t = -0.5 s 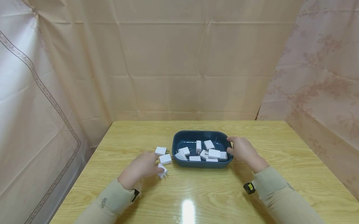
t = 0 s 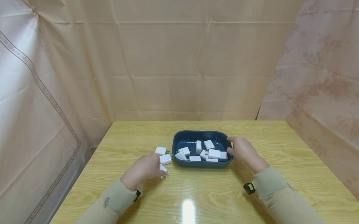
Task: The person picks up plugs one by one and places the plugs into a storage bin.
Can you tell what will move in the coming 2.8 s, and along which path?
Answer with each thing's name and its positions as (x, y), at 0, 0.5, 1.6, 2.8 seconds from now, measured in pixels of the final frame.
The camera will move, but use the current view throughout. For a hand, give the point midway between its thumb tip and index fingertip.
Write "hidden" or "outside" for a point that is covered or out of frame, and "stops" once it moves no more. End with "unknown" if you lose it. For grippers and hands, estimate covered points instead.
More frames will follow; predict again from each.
white charger plug: (163, 170) (164, 170) (163, 169) (162, 151)
left hand: (162, 173) (163, 173) (162, 173) (164, 152)

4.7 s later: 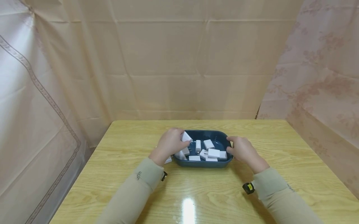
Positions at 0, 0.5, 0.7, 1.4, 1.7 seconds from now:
white charger plug: (186, 137) (188, 137) (191, 145) stops
left hand: (187, 140) (189, 139) (189, 137) (186, 137) (181, 137)

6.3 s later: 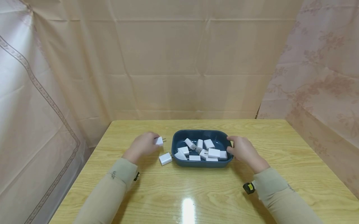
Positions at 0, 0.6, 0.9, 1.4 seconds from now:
white charger plug: (159, 141) (161, 135) (163, 135) (169, 135)
left hand: (161, 142) (162, 135) (164, 136) (171, 136)

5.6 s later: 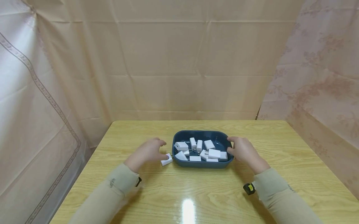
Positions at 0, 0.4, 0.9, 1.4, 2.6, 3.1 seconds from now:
white charger plug: (167, 160) (168, 159) (168, 159) (167, 158) (161, 143) (164, 138)
left hand: (168, 151) (168, 157) (167, 161) (166, 161) (162, 146) (165, 142)

